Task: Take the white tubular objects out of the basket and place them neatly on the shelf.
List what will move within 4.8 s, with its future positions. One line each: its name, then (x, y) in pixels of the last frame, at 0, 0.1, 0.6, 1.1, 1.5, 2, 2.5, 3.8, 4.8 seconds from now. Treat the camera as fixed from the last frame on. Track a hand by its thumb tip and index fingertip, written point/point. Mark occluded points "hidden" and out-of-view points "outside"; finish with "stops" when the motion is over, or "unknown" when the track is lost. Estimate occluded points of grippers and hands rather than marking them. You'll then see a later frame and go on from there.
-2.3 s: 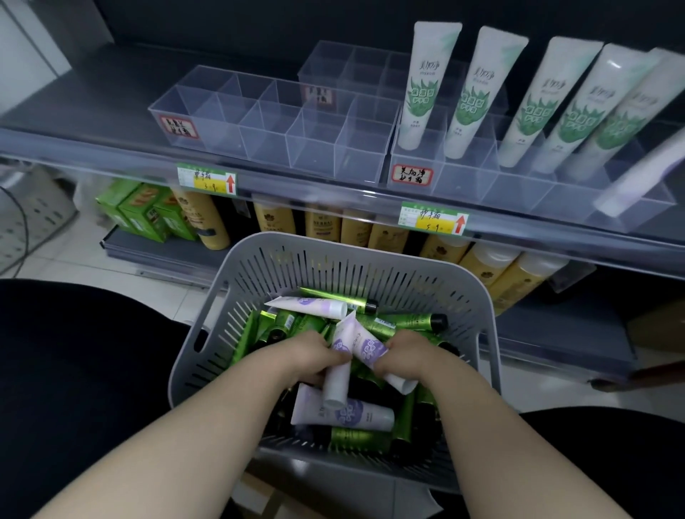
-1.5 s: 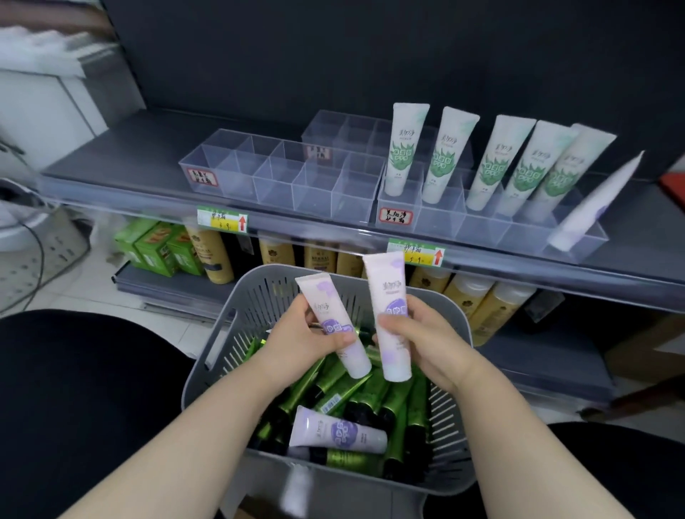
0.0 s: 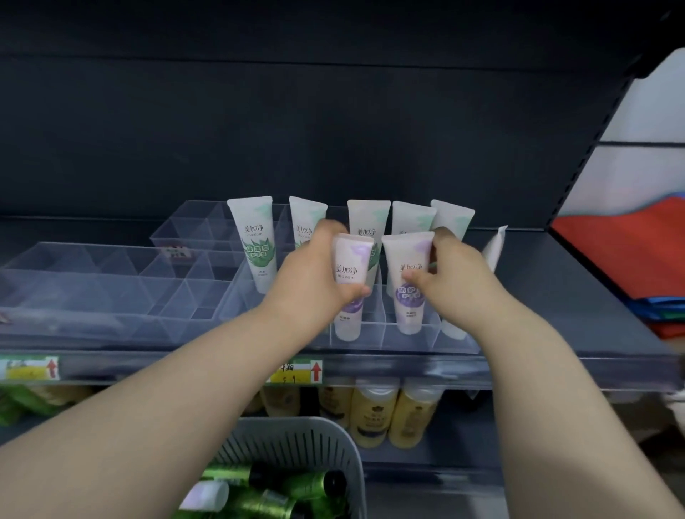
white tube with purple label: (350, 287) (353, 287) (354, 292) (356, 303) (357, 302) (342, 299) stops
white tube with purple label: (491, 255) (491, 255) (491, 255) (468, 290) (462, 292) (437, 319) stops
left hand: (371, 290)/(349, 235) (374, 288)/(351, 234) (382, 274)/(368, 219) (402, 244)/(397, 210) (382, 248)/(387, 221) (354, 265)/(364, 225) (187, 458)/(203, 401) outside (152, 497)/(143, 485)
right hand: (404, 268)/(415, 249) (408, 269)/(420, 247) (432, 246)/(423, 209) (515, 254)/(488, 216) (477, 244)/(469, 231) (435, 244)/(422, 221) (254, 450)/(251, 387) outside (234, 508)/(240, 495)

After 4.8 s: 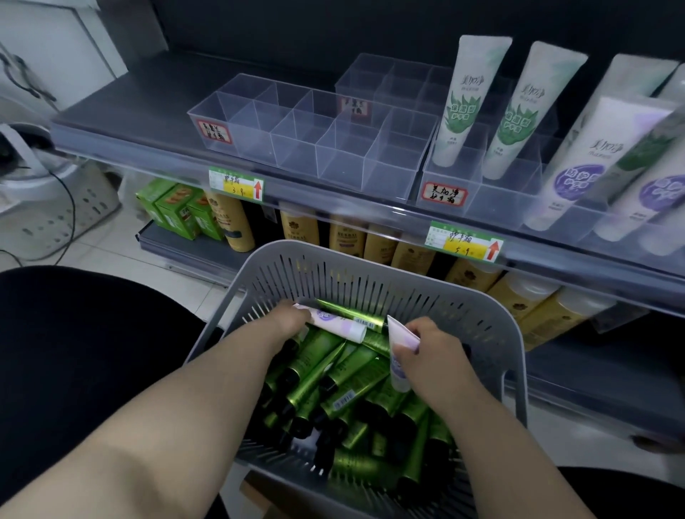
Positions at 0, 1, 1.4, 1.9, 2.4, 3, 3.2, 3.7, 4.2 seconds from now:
white tube with purple label: (401, 353) (418, 366) (436, 397) (546, 185) (552, 97) (526, 152) (530, 150) stops
white tube with purple label: (331, 322) (359, 344) (356, 353) (378, 229) (467, 79) (454, 144) (455, 142) (466, 137) (466, 137)
left hand: (308, 314)/(295, 305) (359, 334)/(366, 320) (339, 337)/(352, 327) (340, 208)/(351, 187) outside (476, 76)/(494, 59) (475, 71)/(496, 52) (446, 160)/(490, 123) (308, 333)/(326, 298)
right hand: (401, 336)/(402, 329) (434, 356)/(432, 345) (460, 392)/(460, 380) (604, 148)/(585, 132) (596, 31)/(582, 26) (570, 89)/(548, 70) (571, 78)/(547, 52) (555, 68)/(527, 36) (447, 326)/(432, 293)

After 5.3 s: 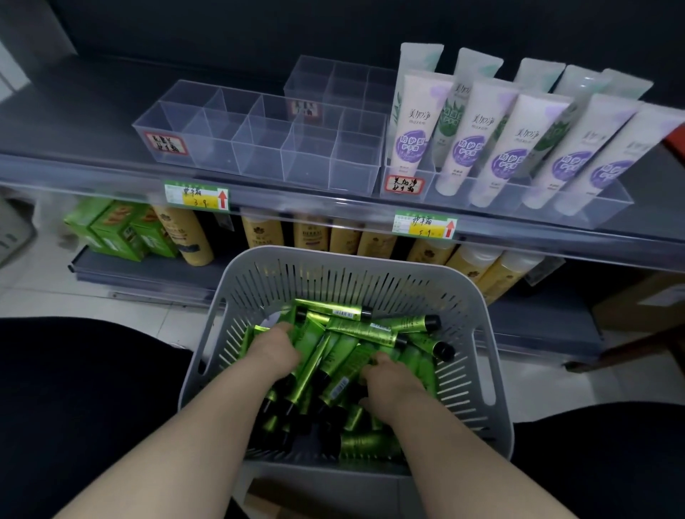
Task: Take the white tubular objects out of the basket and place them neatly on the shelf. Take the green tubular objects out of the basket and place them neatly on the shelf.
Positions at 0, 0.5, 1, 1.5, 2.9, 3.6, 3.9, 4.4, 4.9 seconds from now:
clear divided tray: (503, 182) (503, 182) (503, 182) (503, 182) (521, 178) (613, 189) (604, 192) stops
clear divided tray: (369, 94) (369, 94) (369, 94) (369, 94) (369, 94) (369, 94) (369, 94) (369, 94) (384, 97)
clear divided tray: (265, 136) (265, 136) (265, 136) (265, 136) (265, 136) (265, 136) (265, 136) (217, 131) (147, 113)
green tube with black cap: (303, 348) (303, 322) (303, 346) (324, 363) (329, 357) stops
green tube with black cap: hidden (389, 374) (384, 365) (377, 386) (380, 371) stops
left hand: (295, 350)/(288, 321) (308, 350)/(306, 342) (309, 356)/(293, 332) (330, 337)/(330, 316) (422, 214)/(451, 159) (517, 225)/(547, 175) (470, 181)/(476, 140) (305, 162)/(297, 150) (234, 151)/(229, 145)
right hand: (371, 402)/(366, 378) (397, 395)/(403, 373) (380, 362)/(376, 362) (382, 338)/(373, 336) (533, 222)/(541, 174) (610, 234)/(647, 188) (594, 225)/(604, 216) (486, 210)/(482, 204) (397, 128)/(399, 94)

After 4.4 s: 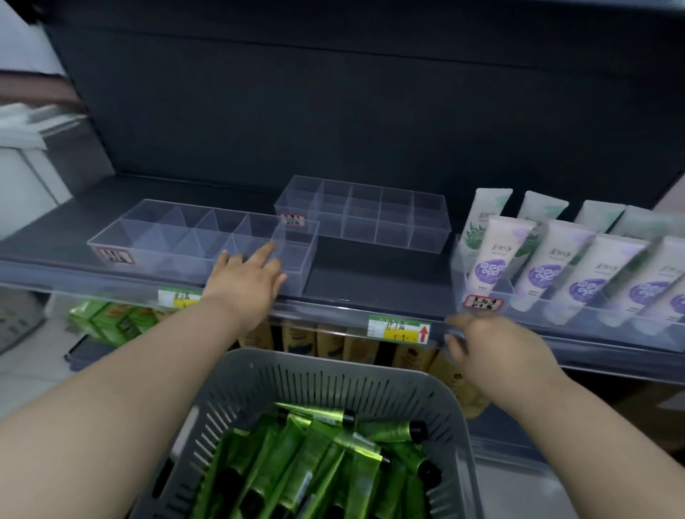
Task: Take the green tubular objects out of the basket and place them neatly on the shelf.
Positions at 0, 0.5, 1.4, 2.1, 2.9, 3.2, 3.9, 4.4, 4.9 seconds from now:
clear divided tray: (366, 214) (362, 211) (356, 256) (352, 265) stops
clear divided tray: (209, 246) (154, 232) stops
green tube with black cap: (362, 487) (362, 487) (362, 487) (362, 487) (362, 487) (362, 487) (362, 487) (354, 514) (359, 506)
left hand: (282, 273)/(279, 260) (221, 262)/(220, 254) (213, 270)/(216, 271) (196, 263)/(210, 261) (218, 299)/(219, 255) (222, 299)/(226, 258) (292, 443)/(316, 396) (307, 503)/(313, 444) (297, 497)/(304, 440)
right hand: (445, 325)/(445, 315) (368, 242)/(370, 212) (354, 292)/(359, 256) (359, 297)/(359, 275) (358, 388)/(364, 323) (358, 400)/(364, 333) (339, 451)/(343, 399) (360, 488)/(356, 443) (359, 498)/(379, 462)

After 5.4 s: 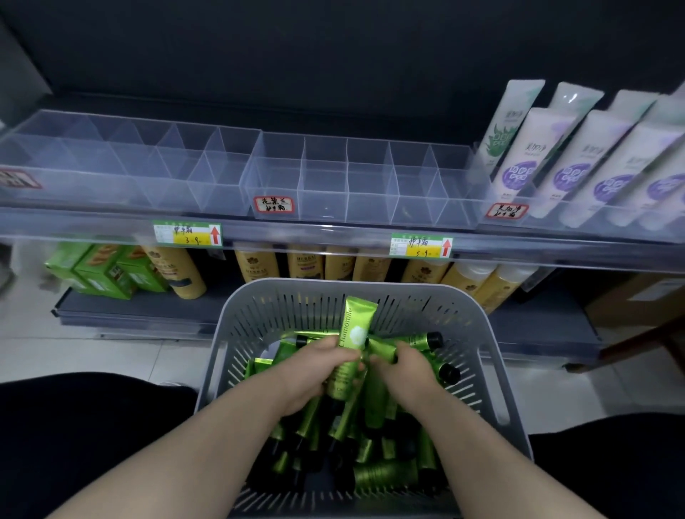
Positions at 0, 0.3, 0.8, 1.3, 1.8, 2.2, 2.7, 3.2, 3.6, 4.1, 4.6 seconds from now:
green tube with black cap: (350, 351) (315, 254) (208, 107) (195, 82) (287, 130) (275, 127) (272, 116) stops
green tube with black cap: (378, 385) (373, 296) (318, 96) (292, 114) (291, 101) stops
green tube with black cap: hidden hidden hidden hidden hidden hidden hidden (319, 402) (319, 402) (320, 397) (330, 367)
green tube with black cap: hidden hidden hidden hidden hidden hidden (348, 404) (348, 404) (348, 404) (344, 409) (371, 371)
left hand: (364, 357)/(368, 351) (328, 256)/(329, 248) (219, 111)/(210, 92) (206, 86)/(187, 60) (283, 136)/(271, 113) (264, 104)/(237, 36) (286, 283)/(296, 239) (316, 404)/(318, 367) (308, 403)/(304, 369) (318, 402)/(308, 393) (343, 402)/(344, 365)
right hand: (371, 355)/(375, 354) (372, 276)/(377, 266) (327, 63)/(327, 62) (279, 94)/(291, 93) (314, 90)/(323, 67) (308, 117)/(311, 77) (360, 300)/(352, 257) (387, 394)/(377, 361) (366, 412)/(344, 375) (344, 399)/(340, 385) (369, 372)/(391, 358)

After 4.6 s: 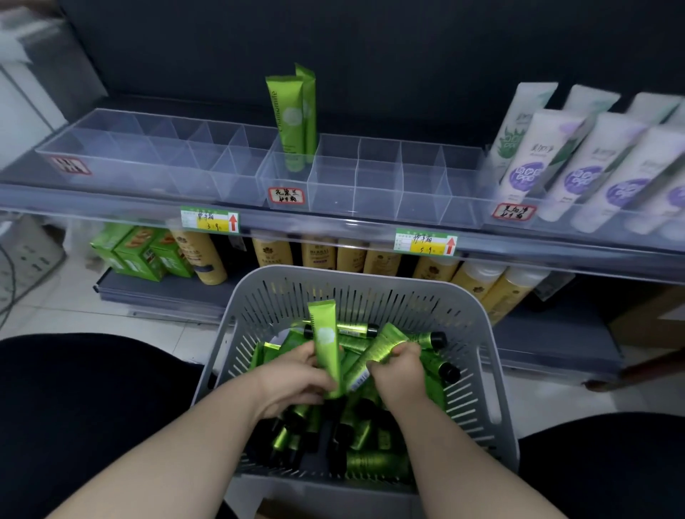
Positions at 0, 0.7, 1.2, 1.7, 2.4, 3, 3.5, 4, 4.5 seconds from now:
green tube with black cap: (326, 349) (298, 322) (289, 257) (279, 161) (253, 116) (268, 116) (339, 104) (337, 121) (334, 124)
green tube with black cap: (370, 361) (369, 357) (369, 287) (400, 123) (352, 120) (347, 112) (351, 104) stops
left hand: (339, 386)/(344, 352) (317, 318)/(309, 309) (297, 241)/(293, 235) (280, 154)/(271, 139) (248, 115)/(253, 109) (269, 120)/(261, 103) (349, 92)/(336, 66) (339, 101)/(340, 71) (347, 109)/(353, 77)
right hand: (369, 362)/(391, 351) (368, 337)/(379, 317) (359, 286)/(375, 273) (388, 59)/(422, 85) (325, 80)/(369, 88) (352, 75)/(372, 65) (384, 87)/(388, 76) (380, 125)/(380, 112) (370, 116)/(370, 96)

